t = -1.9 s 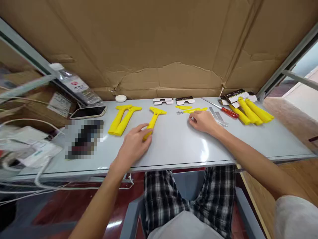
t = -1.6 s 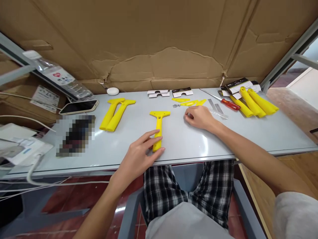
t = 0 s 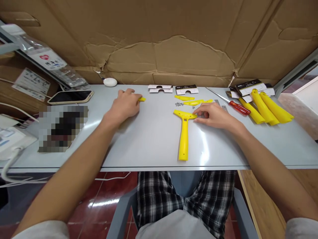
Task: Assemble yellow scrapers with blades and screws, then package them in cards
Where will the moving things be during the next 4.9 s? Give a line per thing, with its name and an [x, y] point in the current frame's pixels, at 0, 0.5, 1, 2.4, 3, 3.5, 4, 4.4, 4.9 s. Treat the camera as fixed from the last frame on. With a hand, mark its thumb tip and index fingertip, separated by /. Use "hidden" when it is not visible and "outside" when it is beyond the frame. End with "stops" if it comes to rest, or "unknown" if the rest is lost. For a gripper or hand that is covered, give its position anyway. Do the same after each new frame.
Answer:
yellow scraper handle: [121, 109] [129, 109] [140, 110] stops
yellow blade cover plate: [205, 102] [205, 102] [205, 102] [203, 106] [201, 104] [185, 112] stops
right hand: [195, 120]/[192, 116] [196, 117]/[193, 118] [196, 118]/[194, 116] [209, 107]/[206, 103] [211, 107]/[207, 104] [197, 110]/[193, 111] [194, 113]/[190, 114] [197, 112]/[193, 114] [197, 112]/[194, 115]

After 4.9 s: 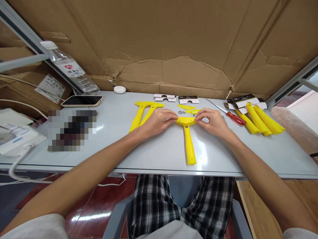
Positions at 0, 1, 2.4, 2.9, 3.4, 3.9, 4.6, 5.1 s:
yellow blade cover plate: [186, 120] [173, 111] [170, 113] [176, 110] stops
metal scraper blade: hidden hidden [198, 115] [185, 120] stops
left hand: [175, 119]/[179, 121] [165, 112]/[168, 113] [174, 115]/[178, 112] [181, 123]/[183, 119] [177, 119]/[179, 119] [176, 119]/[179, 116] [176, 120]/[178, 118] [176, 121]/[179, 119]
right hand: [198, 120]/[195, 122] [218, 112]/[215, 111] [204, 118]/[201, 110] [188, 122]/[191, 115] [194, 121]/[197, 116] [193, 122]/[195, 117] [194, 120]/[194, 120] [193, 124]/[192, 122]

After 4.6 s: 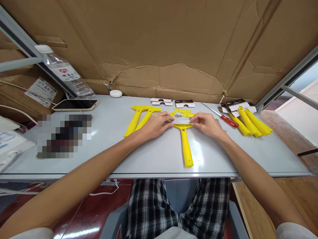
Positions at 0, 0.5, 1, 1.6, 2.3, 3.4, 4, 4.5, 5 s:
left hand: [173, 124]/[175, 121] [173, 125]/[176, 123] [173, 125]/[175, 125] [173, 124]/[175, 126] [173, 124]/[175, 126] [169, 123]/[174, 121] [162, 119]/[165, 114] [160, 118]/[164, 114] [159, 118]/[164, 114]
right hand: [191, 124]/[190, 123] [189, 127]/[188, 126] [188, 129]/[185, 122] [188, 127]/[185, 127] [189, 127]/[186, 125] [192, 124]/[189, 122] [200, 119]/[198, 116] stops

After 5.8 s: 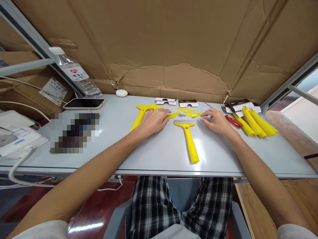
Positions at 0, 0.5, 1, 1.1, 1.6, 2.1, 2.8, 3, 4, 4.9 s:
yellow blade cover plate: [173, 116] [173, 115] [178, 108] [182, 110] [187, 118] [185, 119] [185, 121] [185, 122] [185, 123] [185, 124]
left hand: [167, 117]/[170, 113] [167, 116]/[171, 112] [168, 110]/[173, 109] [171, 112]/[178, 113] [180, 118]/[182, 116] [178, 119]/[180, 119] [178, 120]/[178, 122] [177, 121]/[178, 123] [176, 124]/[177, 123] [176, 124]/[177, 124]
right hand: [202, 119]/[200, 118] [202, 119]/[200, 117] [201, 116]/[200, 115] [199, 117]/[197, 114] [193, 121]/[193, 120] [193, 122]/[194, 120] [195, 121]/[191, 122] [195, 121]/[191, 122] [198, 122]/[191, 123] [199, 123]/[190, 125]

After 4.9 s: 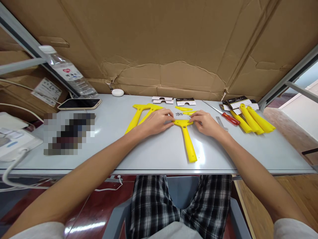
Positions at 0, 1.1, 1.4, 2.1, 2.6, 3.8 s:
left hand: [173, 123]/[175, 123] [173, 123]/[174, 124] [173, 122]/[174, 123] [167, 119]/[170, 114] [167, 121]/[169, 119] [167, 123]/[170, 117]
right hand: [197, 122]/[188, 123] [194, 125]/[186, 121] [191, 124]/[186, 119] [201, 116]/[197, 115] [200, 117]/[195, 118] [197, 117]/[195, 120]

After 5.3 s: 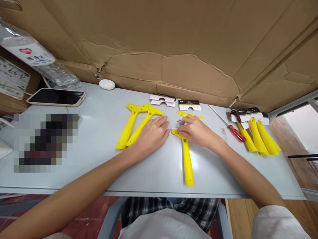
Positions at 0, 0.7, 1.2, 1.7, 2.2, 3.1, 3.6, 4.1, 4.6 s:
left hand: [168, 129]/[169, 124] [169, 130]/[172, 124] [169, 134]/[178, 133] [169, 134]/[177, 133] [169, 134]/[178, 133] [170, 135]/[178, 134] [168, 133]/[175, 127] [167, 156]/[169, 139] [168, 156]/[167, 140]
right hand: [180, 131]/[179, 135] [191, 126]/[183, 128] [201, 133]/[192, 133] [202, 132]/[193, 133] [202, 133]/[193, 133] [203, 133]/[192, 135] [205, 136]/[195, 129] [197, 156]/[198, 139] [197, 156]/[198, 140]

